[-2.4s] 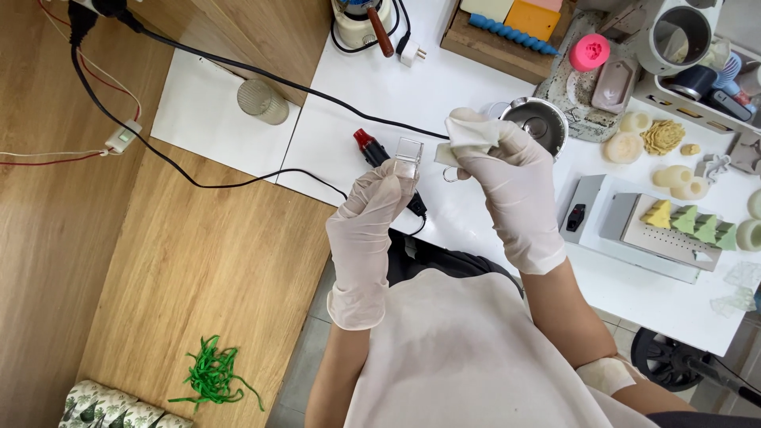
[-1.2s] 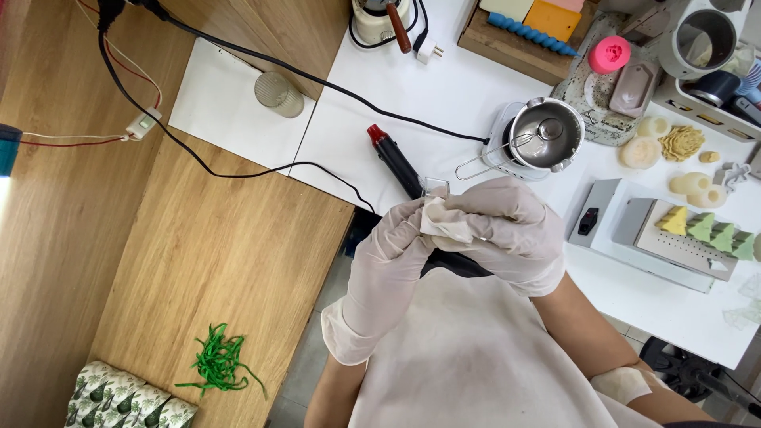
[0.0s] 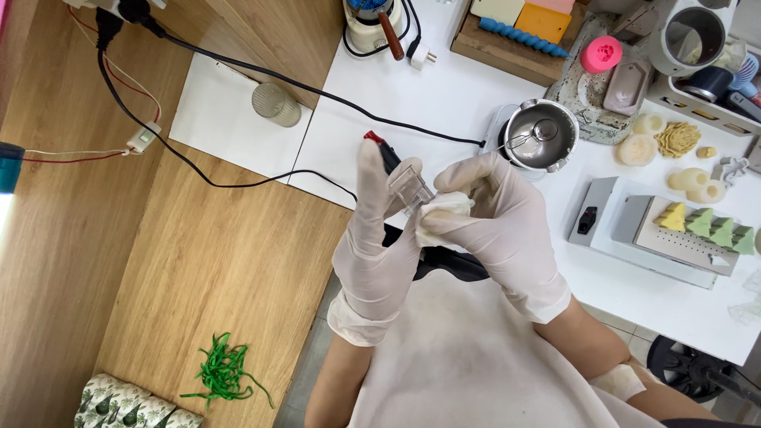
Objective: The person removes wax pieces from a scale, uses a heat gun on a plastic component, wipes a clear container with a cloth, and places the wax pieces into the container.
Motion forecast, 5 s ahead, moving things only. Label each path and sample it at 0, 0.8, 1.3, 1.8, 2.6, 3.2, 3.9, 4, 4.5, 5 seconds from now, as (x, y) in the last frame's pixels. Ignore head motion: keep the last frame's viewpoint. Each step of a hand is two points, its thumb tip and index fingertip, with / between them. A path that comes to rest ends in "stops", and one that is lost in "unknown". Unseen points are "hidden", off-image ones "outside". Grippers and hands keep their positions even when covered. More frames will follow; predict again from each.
clear plastic container: (410, 188) (392, 190) (405, 192) (403, 197) (411, 195) (422, 206) (417, 199) (418, 197) (418, 198) (386, 177)
white wiping cloth: (442, 218) (485, 192) (428, 211) (434, 204) (441, 199) (437, 187) (443, 177) (451, 172) (451, 174) (466, 170)
left hand: (417, 212)/(366, 155) (433, 209)/(383, 147) (414, 206)/(402, 162) (423, 212)/(399, 164) (428, 208)/(410, 155) (445, 221)/(421, 159) (447, 224)/(421, 160) (449, 222)/(418, 157) (437, 225)/(417, 164) (351, 164)/(404, 157)
right hand: (431, 218)/(449, 185) (476, 181)/(485, 170) (419, 201)/(433, 189) (428, 185)/(437, 181) (434, 185)/(448, 174) (432, 175)/(446, 172) (435, 166)/(451, 161) (444, 161)/(461, 155) (445, 159)/(458, 157) (477, 151)/(484, 143)

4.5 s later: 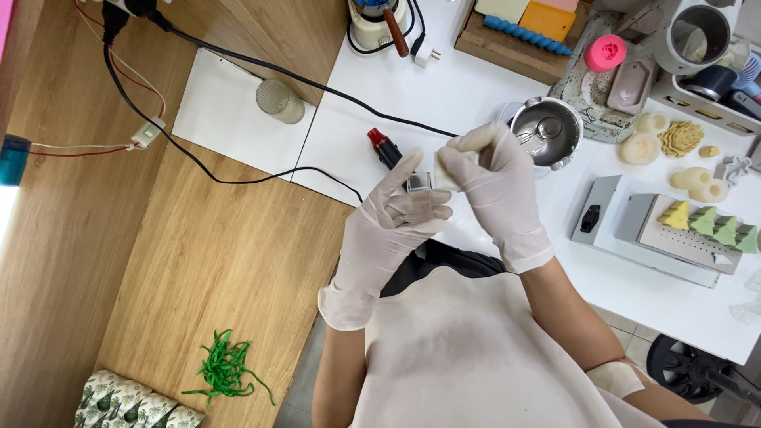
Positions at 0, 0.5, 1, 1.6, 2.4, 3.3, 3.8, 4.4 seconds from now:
clear plastic container: (417, 194) (385, 173) (369, 175) (367, 202) (456, 216) (684, 327) (696, 286) (661, 306)
white wiping cloth: (451, 170) (465, 166) (461, 184) (438, 211) hidden hidden hidden hidden
left hand: (436, 221)/(417, 160) (350, 160)/(404, 153) (331, 160)/(382, 165) (322, 181)/(368, 157) (447, 211)/(459, 187) (682, 320)/(655, 272) (681, 324)/(657, 289) (638, 319)/(623, 303)
right hand: (445, 155)/(458, 153) (477, 147)/(484, 139) (466, 170)/(467, 156) (402, 223)/(403, 171) (473, 221)/(453, 228) (674, 334)/(698, 321) (687, 280)/(701, 292) (690, 310)/(676, 302)

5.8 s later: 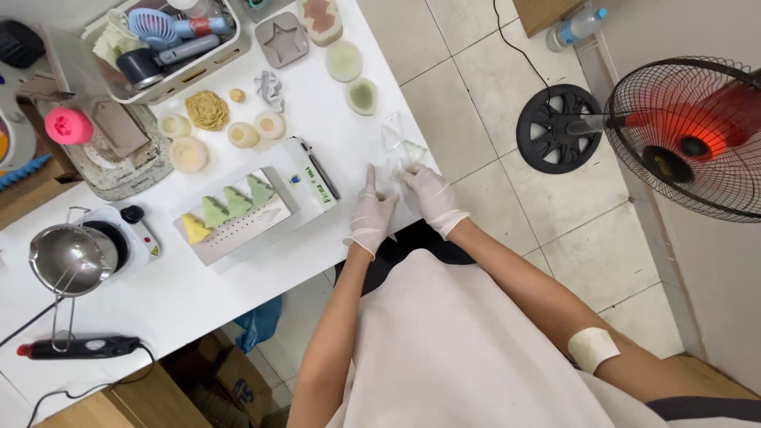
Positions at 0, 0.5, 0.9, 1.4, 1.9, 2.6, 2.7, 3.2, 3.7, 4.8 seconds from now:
clear triangular plastic mold: (392, 128) (392, 128) (392, 128) (392, 128) (396, 122) (380, 143) (380, 145) (381, 150) (390, 139) (384, 143)
clear triangular plastic mold: (413, 152) (412, 144) (415, 151) (415, 161) (401, 164) (401, 164) (401, 164) (401, 164) (401, 164) (410, 166)
left hand: (395, 194)/(366, 163) (400, 185)/(369, 152) (402, 181)/(382, 150) (399, 181)/(385, 149) (395, 180)/(362, 150) (391, 179)/(359, 153) (391, 179)/(360, 154) (390, 177)/(363, 152) (390, 176)/(361, 145) (389, 179)/(363, 145)
right hand: (409, 181)/(401, 173) (411, 170)/(407, 160) (424, 161)/(414, 145) (423, 162)/(414, 154) (406, 141)/(395, 131) (385, 139)/(384, 135) (384, 142)/(386, 137) (394, 116)/(386, 106) (397, 125)/(390, 119) (434, 155)/(431, 149)

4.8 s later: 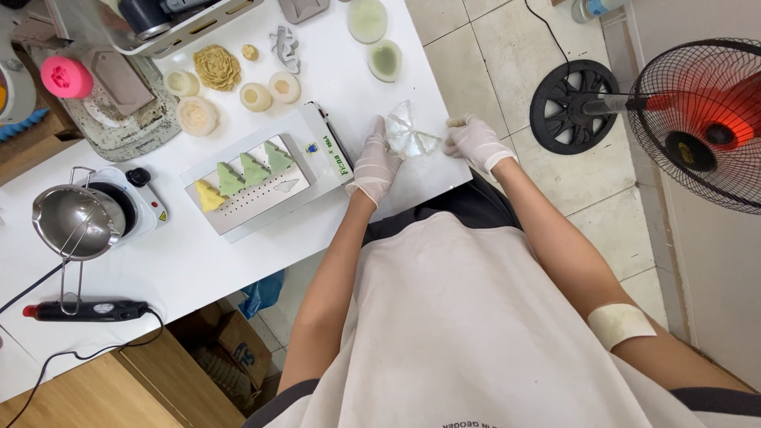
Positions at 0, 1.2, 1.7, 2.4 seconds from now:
left hand: (402, 155)/(378, 116) (408, 162)/(369, 114) (415, 163)/(379, 113) (418, 162)/(387, 112)
right hand: (452, 133)/(448, 126) (437, 135)/(429, 130) (424, 108)/(406, 95) (428, 112)/(410, 99)

